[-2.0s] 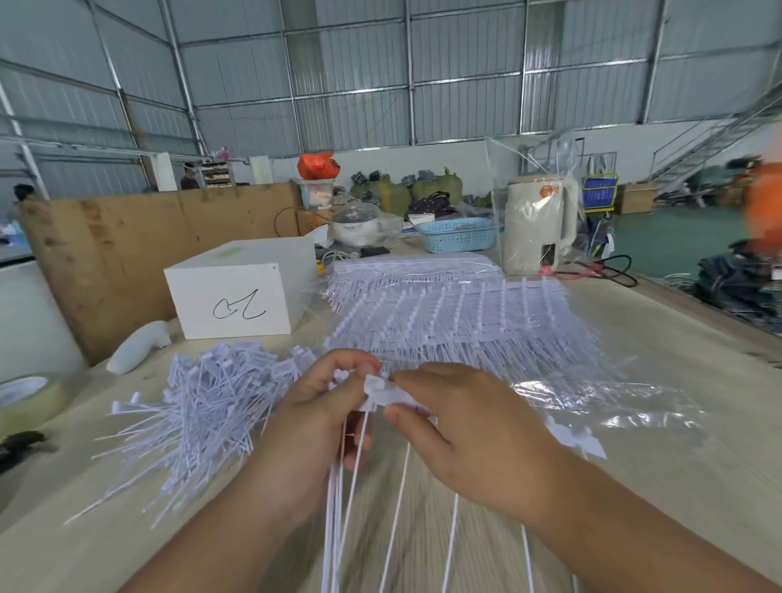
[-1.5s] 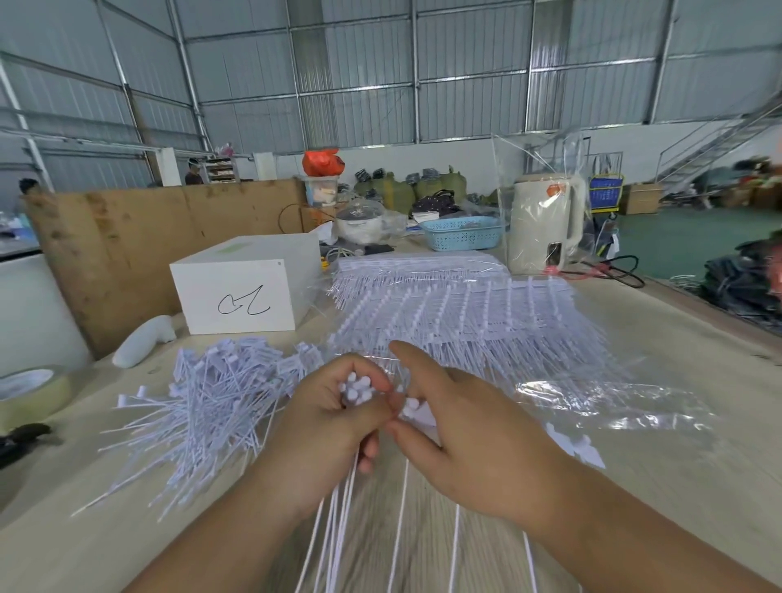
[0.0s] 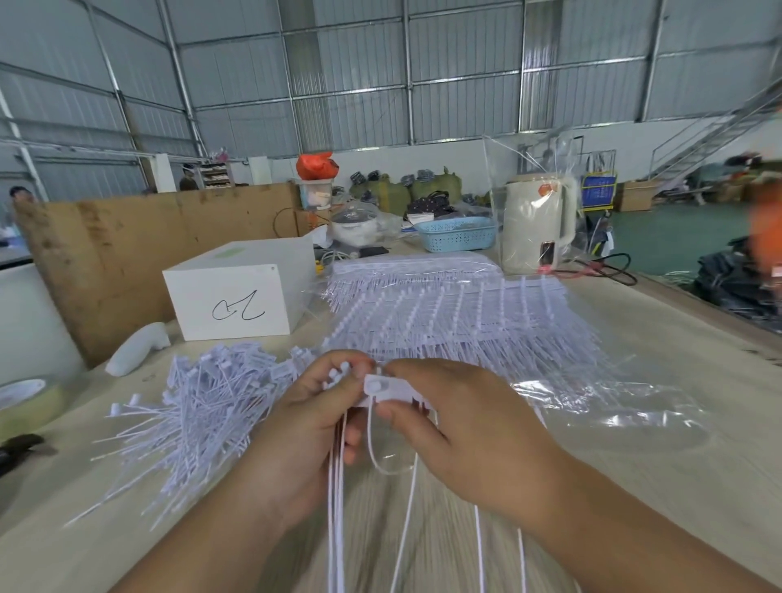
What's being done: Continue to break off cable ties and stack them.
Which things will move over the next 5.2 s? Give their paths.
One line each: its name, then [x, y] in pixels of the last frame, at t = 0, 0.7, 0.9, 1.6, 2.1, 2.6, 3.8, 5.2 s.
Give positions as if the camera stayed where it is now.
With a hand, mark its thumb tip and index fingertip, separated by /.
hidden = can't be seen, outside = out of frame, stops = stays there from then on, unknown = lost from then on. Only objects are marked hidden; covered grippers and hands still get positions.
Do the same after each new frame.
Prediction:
bunch of loose white cable ties: [338, 422] [346, 426] [345, 427] [337, 426] [328, 429] [315, 451] [348, 435] [288, 433]
strip of joined white cable ties: [450, 406] [439, 404] [442, 403] [436, 401] [435, 398] [443, 396] [433, 420] [435, 417]
left hand: [372, 373]/[377, 370] [398, 406]/[394, 383] [394, 406]/[393, 381] [373, 388]/[370, 375] [373, 381]/[365, 383] [364, 392]/[353, 397] [404, 413]/[395, 389] [318, 376]/[300, 367]
right hand: [375, 400]/[370, 374] [381, 406]/[381, 367] [379, 404]/[380, 367] [383, 403]/[392, 388] [390, 401]/[410, 415] [395, 416]/[395, 422] [376, 425]/[372, 348] [399, 402]/[423, 427]

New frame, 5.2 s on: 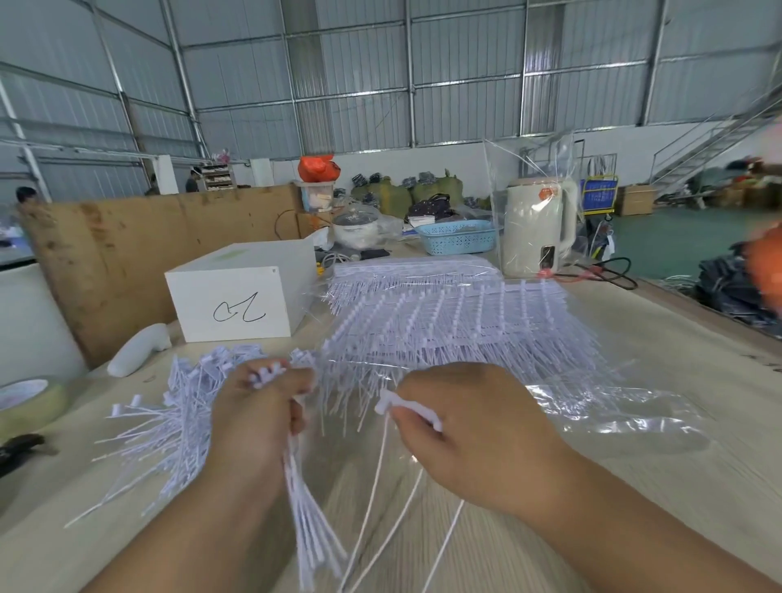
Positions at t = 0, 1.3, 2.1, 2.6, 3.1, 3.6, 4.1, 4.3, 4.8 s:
bunch of loose white cable ties: [287, 434] [328, 434] [321, 438] [334, 422] [352, 437] [331, 431] [318, 429] [318, 426] [360, 424]
strip of joined white cable ties: [434, 419] [406, 399] [403, 422] [407, 381] [414, 395] [398, 385] [381, 412] [397, 375] [402, 380]
left hand: [318, 378]/[300, 369] [382, 394]/[366, 373] [343, 385]/[327, 378] [379, 396]/[368, 357] [400, 416]/[390, 375] [389, 390]/[360, 358] [361, 387]/[344, 388] [361, 382]/[350, 369] [413, 445]/[404, 368]
right hand: [397, 404]/[422, 429] [392, 411]/[426, 430] [402, 432]/[416, 435] [391, 391]/[421, 409] [388, 402]/[417, 421] [393, 395]/[425, 428] [386, 421]/[416, 434] [385, 375]/[404, 423] [390, 388]/[405, 402]

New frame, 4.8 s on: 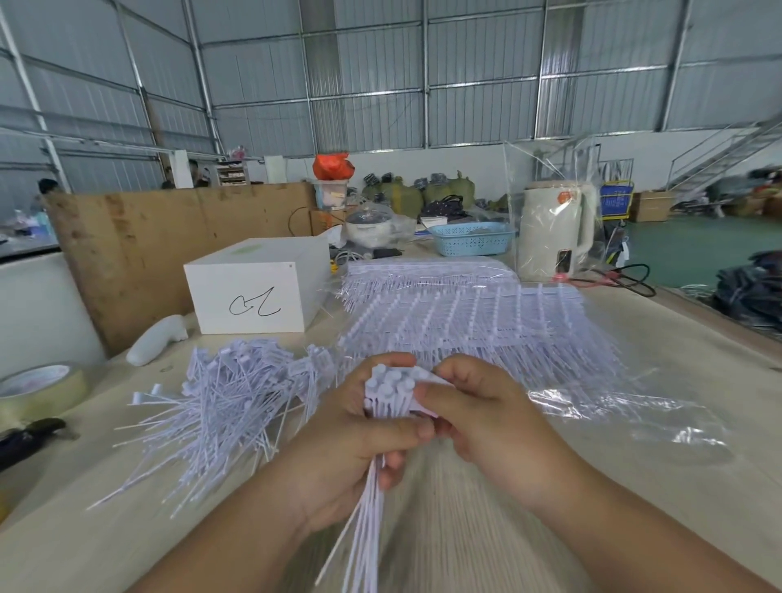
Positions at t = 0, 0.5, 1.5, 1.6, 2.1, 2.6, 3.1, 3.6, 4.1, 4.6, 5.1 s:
bunch of loose white cable ties: [382, 422] [398, 435] [373, 330] [321, 318] [245, 374] hidden hidden hidden hidden hidden hidden
clear plastic bag of cable tie strips: [480, 339] [480, 339] [480, 339] [480, 339] [480, 339] [480, 339] [495, 338] stops
left hand: [437, 445]/[427, 368] [429, 472]/[405, 325] [360, 368]/[359, 396] [309, 354]/[305, 386] [274, 386]/[258, 369] [393, 423]/[392, 427] [380, 391]/[378, 401] [430, 399]/[418, 422] [363, 372]/[361, 383] [345, 382]/[357, 383] [360, 376]/[350, 403]
right hand: [412, 387]/[429, 402] [387, 434]/[390, 390] [436, 366]/[467, 341] [426, 374]/[451, 352] [410, 432]/[416, 438] [402, 459]/[412, 444] [414, 442]/[429, 440] [431, 443]/[415, 408] [446, 402]/[437, 415] [434, 400]/[445, 399] [406, 418]/[420, 382]

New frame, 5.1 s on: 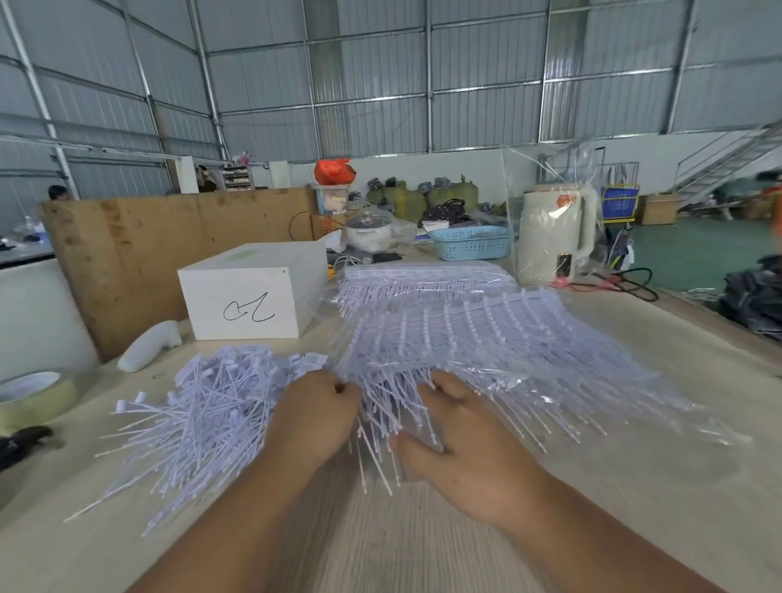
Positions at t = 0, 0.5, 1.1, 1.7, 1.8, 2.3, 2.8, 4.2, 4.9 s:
strip of joined white cable ties: hidden hidden hidden hidden hidden hidden [478, 387] [502, 378] [490, 394]
left hand: [348, 383]/[336, 412] [342, 399]/[357, 403] [373, 397]/[377, 386] [352, 388]/[360, 396] [351, 388]/[359, 391] [359, 399]/[351, 413] [400, 391]/[380, 402] [407, 372]/[447, 376] [433, 369]/[438, 388]
right hand: [391, 428]/[408, 390] [394, 443]/[425, 447] [409, 422]/[441, 440] [396, 434]/[426, 414] [396, 433]/[426, 404] [403, 421]/[434, 400] [411, 419]/[415, 411] [422, 423]/[421, 410] [420, 401]/[433, 437]

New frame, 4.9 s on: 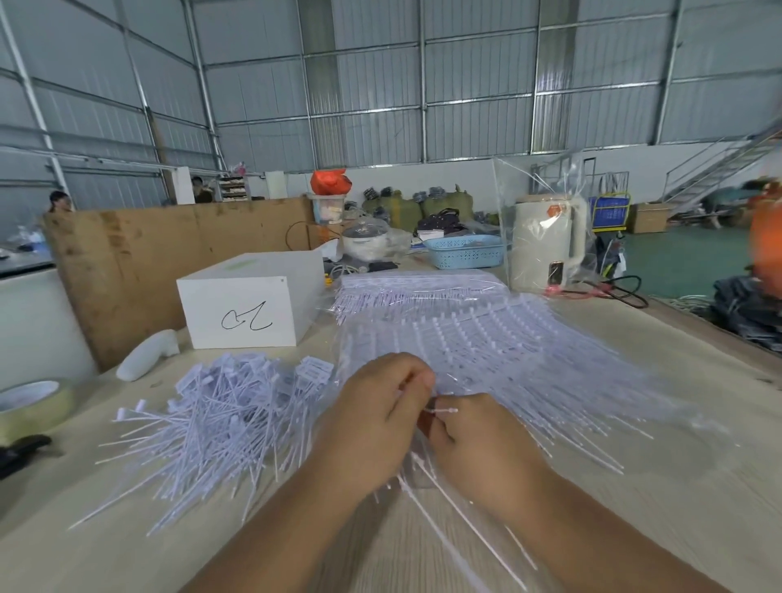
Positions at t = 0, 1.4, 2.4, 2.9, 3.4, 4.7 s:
strip of joined white cable ties: [483, 397] [489, 410] [527, 408] [529, 394] [521, 409] [548, 429]
left hand: [428, 374]/[433, 393] [383, 392]/[418, 401] [389, 425]/[414, 458] [367, 340]/[420, 372] [384, 353]/[392, 388] [399, 374]/[381, 412]
right hand: [416, 406]/[428, 441] [423, 418]/[405, 419] [406, 411]/[396, 420] [438, 365]/[433, 379] [418, 373]/[422, 384] [406, 405]/[432, 419]

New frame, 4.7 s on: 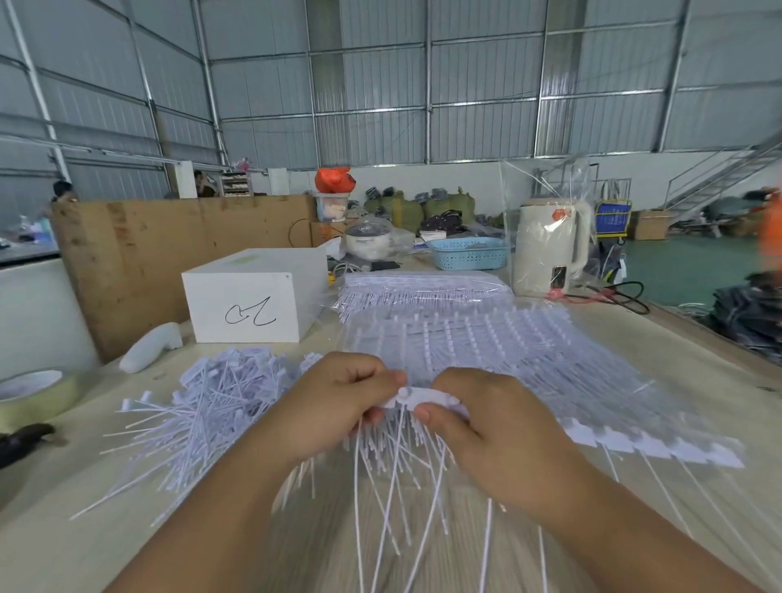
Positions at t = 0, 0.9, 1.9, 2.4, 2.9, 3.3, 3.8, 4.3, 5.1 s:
strip of joined white cable ties: [556, 429] [560, 407] [566, 448] [569, 442] [553, 409] [533, 401] [565, 448] [564, 452] [538, 407]
small bunch of loose white cable ties: hidden [390, 439] [374, 445] [374, 442] [372, 440] [317, 422] [382, 448] [373, 432] [337, 414]
left hand: [407, 372]/[389, 408] [396, 354]/[399, 383] [434, 380]/[417, 413] [427, 379]/[423, 402] [420, 361]/[409, 391] [331, 348]/[328, 359] [440, 356]/[446, 395] [429, 386]/[429, 392] [356, 345]/[357, 354]
right hand: [414, 403]/[440, 417] [419, 392]/[443, 405] [423, 405]/[434, 421] [421, 398]/[454, 428] [420, 388]/[455, 414] [414, 377]/[463, 413] [430, 388]/[423, 342] [422, 401]/[448, 428] [422, 391]/[431, 405]

